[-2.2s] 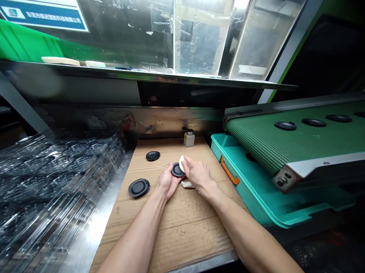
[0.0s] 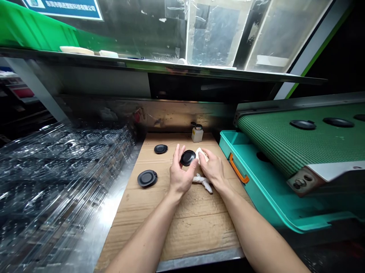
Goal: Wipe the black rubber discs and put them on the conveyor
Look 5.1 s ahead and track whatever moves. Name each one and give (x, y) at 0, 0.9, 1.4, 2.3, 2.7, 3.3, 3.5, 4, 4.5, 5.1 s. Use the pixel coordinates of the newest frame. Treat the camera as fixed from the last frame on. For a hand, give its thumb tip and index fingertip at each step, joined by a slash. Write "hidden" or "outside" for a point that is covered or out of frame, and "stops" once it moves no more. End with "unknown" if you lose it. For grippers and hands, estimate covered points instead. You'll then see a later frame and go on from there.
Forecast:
black rubber disc: (188, 158) (183, 162) (186, 165) (190, 164) stops
black rubber disc: (161, 149) (161, 149) (161, 149) (161, 149) (161, 149) (161, 149) (160, 146) (158, 149) (170, 156) (175, 164)
white wiping pad: (199, 153) (187, 162) (188, 158) (193, 155) (203, 157) stops
left hand: (194, 159)/(180, 145) (180, 157)/(189, 155) (182, 157)/(190, 156) (184, 157)/(192, 158) (188, 152)/(192, 160) (169, 153)/(168, 135) (167, 152)/(163, 136) (163, 157)/(160, 149) (167, 150)/(178, 147) (172, 159)/(183, 155)
right hand: (201, 153)/(201, 149) (187, 163)/(186, 161) (191, 158)/(193, 156) (194, 157)/(196, 155) (206, 154)/(207, 154) stops

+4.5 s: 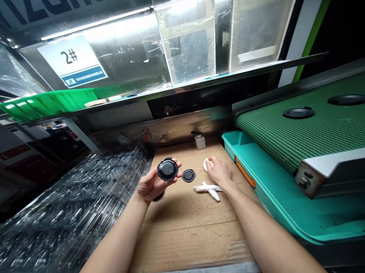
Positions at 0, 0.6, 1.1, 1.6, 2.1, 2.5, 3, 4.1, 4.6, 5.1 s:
black rubber disc: (168, 170) (173, 177) (174, 177) (175, 178) (181, 172) (189, 173) (168, 160) (171, 159) (169, 160) (169, 160)
black rubber disc: (298, 113) (298, 113) (298, 113) (298, 113) (298, 113) (298, 113) (298, 113) (298, 113) (250, 146) (211, 172)
left hand: (158, 167)/(172, 161) (165, 174)/(178, 168) (165, 177)/(181, 169) (165, 177)/(181, 169) (186, 180)/(185, 166) (196, 179)/(186, 176) (171, 167)/(170, 159) (174, 162)/(174, 149) (308, 105)/(283, 106) (217, 168)/(211, 160)

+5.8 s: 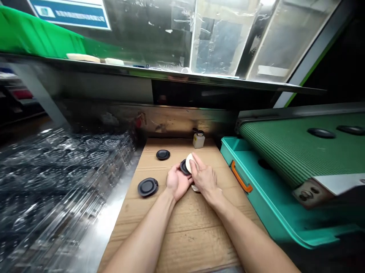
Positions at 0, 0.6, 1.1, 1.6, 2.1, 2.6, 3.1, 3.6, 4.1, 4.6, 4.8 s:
white wiping pad: (189, 162) (193, 161) (192, 162) (191, 163) (190, 164) (201, 161) (189, 178) (198, 176) (189, 178) (191, 175) (191, 166)
right hand: (192, 164)/(195, 157) (193, 166)/(198, 156) (191, 166)/(196, 155) (192, 167)/(196, 157) (191, 168)/(194, 157) (205, 159)/(202, 154) (194, 173)/(190, 173) (197, 171)/(193, 172) (193, 170)/(191, 169) (195, 170)/(192, 168) (192, 166)/(192, 162)

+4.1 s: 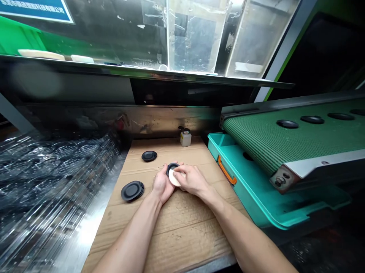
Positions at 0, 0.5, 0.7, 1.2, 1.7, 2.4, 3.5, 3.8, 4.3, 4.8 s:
black rubber disc: (172, 169) (173, 168) (174, 171) (169, 170) (171, 171) (172, 169) (176, 170) (172, 170) (175, 166) (180, 170)
white wiping pad: (174, 177) (176, 174) (176, 165) (170, 166) (173, 164) (179, 174) (179, 158) (183, 158) (192, 161) (192, 160)
left hand: (169, 163)/(177, 161) (172, 163)/(180, 162) (170, 163)/(178, 161) (170, 163)/(178, 160) (169, 163)/(177, 160) (167, 164)/(175, 160) (168, 164)/(177, 160) (166, 164)/(174, 161) (180, 167)/(177, 158) (190, 178)/(174, 153)
right hand: (178, 169)/(176, 167) (179, 169)/(177, 167) (177, 165)/(177, 161) (174, 166)/(176, 160) (175, 166)/(176, 160) (180, 169)/(178, 168) (176, 163)/(178, 155) (186, 158)/(186, 152) (195, 158)/(196, 158) (194, 158)/(196, 158)

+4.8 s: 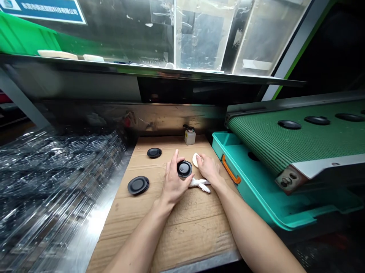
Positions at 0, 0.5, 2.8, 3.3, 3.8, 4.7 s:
black rubber disc: (184, 168) (180, 178) hidden hidden hidden hidden
stack of black rubber discs: (138, 185) (138, 185) hidden hidden outside outside
orange air blow gun: hidden hidden (337, 240) outside outside outside
left hand: (194, 176)/(179, 151) (182, 171)/(179, 168) unknown
right hand: (198, 157)/(200, 158) (198, 157)/(200, 159) (323, 240)/(319, 232) (357, 249)/(354, 247) outside outside

